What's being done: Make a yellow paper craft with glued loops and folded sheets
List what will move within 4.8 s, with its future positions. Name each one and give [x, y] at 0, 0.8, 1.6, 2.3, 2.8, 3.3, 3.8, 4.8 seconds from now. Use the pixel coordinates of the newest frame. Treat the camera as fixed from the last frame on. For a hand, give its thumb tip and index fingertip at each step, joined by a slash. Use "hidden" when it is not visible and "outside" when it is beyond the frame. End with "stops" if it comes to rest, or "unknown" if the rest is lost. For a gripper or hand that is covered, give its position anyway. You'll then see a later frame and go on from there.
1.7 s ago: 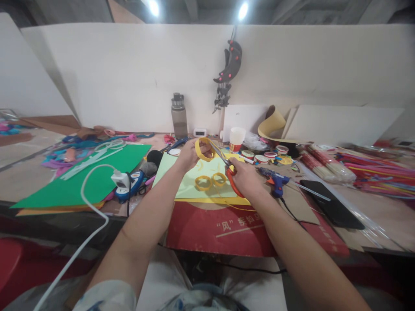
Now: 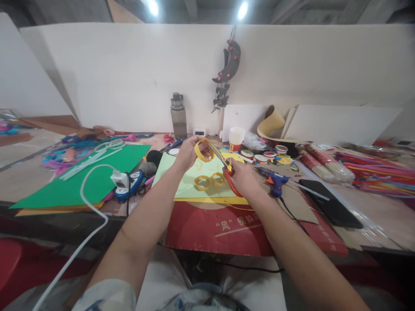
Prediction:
left hand: [213, 143]/[207, 143] [209, 140]/[204, 140] [214, 143]/[209, 144] [213, 145]/[209, 146] [215, 148]/[211, 151] [213, 144]/[208, 145] [215, 149]/[212, 150] [215, 148]/[211, 151]

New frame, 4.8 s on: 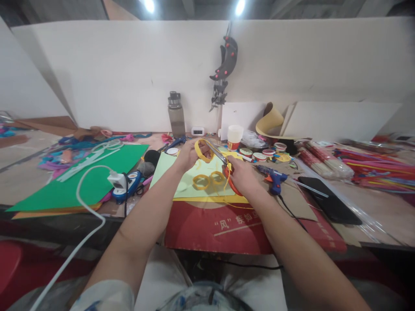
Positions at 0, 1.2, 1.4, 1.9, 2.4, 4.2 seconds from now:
red-handled scissors: [226, 166] [227, 166] [227, 166] [235, 169] hidden hidden
yellow paper loop: [204, 150] [202, 149] [202, 149] [193, 146] [192, 144] [174, 136]
thin yellow paper trimming: [228, 176] [228, 176] [228, 176] [228, 176] hidden [190, 173]
left hand: [213, 147]/[208, 150] [211, 145]/[208, 145] [210, 145]/[207, 145] [201, 141]/[198, 143] [200, 141]/[195, 143] [179, 133]/[176, 135]
right hand: [227, 168]/[224, 163] [229, 169]/[225, 164] [229, 168]/[227, 165] [241, 172]/[241, 166] unknown

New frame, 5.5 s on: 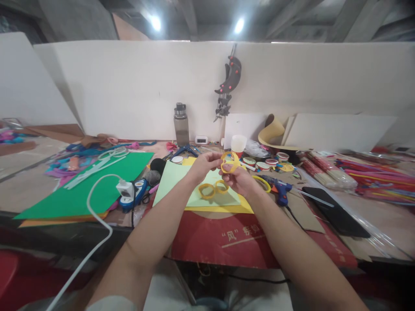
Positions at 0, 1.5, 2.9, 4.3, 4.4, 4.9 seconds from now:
yellow paper loop: [230, 162] [224, 160] [216, 160] [222, 167] stops
yellow paper loop: [207, 191] [207, 191] [207, 191] [224, 168] stops
left hand: [226, 162]/[225, 159] [220, 154]/[219, 156] [213, 155]/[210, 152] [223, 162]/[219, 160] [223, 163]/[219, 160] [221, 159]/[221, 161]
right hand: [222, 166]/[222, 167] [229, 161]/[229, 159] [216, 176]/[220, 165] [217, 171]/[226, 160] stops

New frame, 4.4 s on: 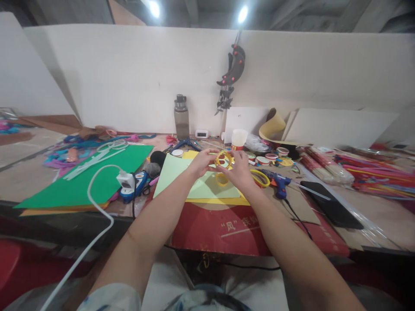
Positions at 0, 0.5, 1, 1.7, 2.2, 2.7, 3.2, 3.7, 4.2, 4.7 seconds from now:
left hand: [223, 156]/[219, 153] [221, 152]/[220, 154] [221, 151]/[223, 154] [220, 146]/[226, 154] [223, 155]/[223, 154] [221, 153]/[222, 151] [220, 150]/[219, 145] [220, 149]/[227, 147] [223, 148]/[229, 148] [218, 144]/[226, 148]

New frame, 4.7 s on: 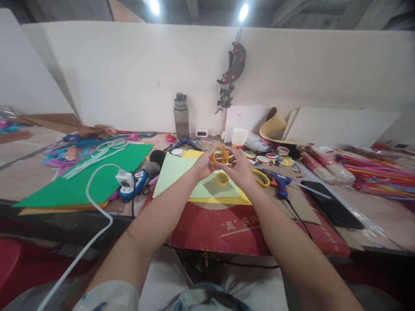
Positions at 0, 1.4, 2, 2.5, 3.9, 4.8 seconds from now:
yellow paper loop: [221, 156] [223, 160] [224, 161] [223, 160] [218, 156] [226, 148]
yellow paper loop: [224, 157] [224, 161] [225, 161] [225, 161] [224, 172] [224, 172]
yellow paper loop: [222, 178] [222, 178] [222, 178] [222, 178] [203, 165] [210, 171]
left hand: [218, 143]/[226, 147] [215, 147]/[229, 152] [217, 146]/[230, 155] [215, 144]/[225, 154] [209, 154]/[208, 159] [221, 145]/[225, 148]
right hand: [220, 163]/[223, 148] [217, 165]/[222, 153] [216, 166]/[223, 156] [219, 163]/[225, 153] [222, 164]/[222, 164] [228, 157]/[228, 156]

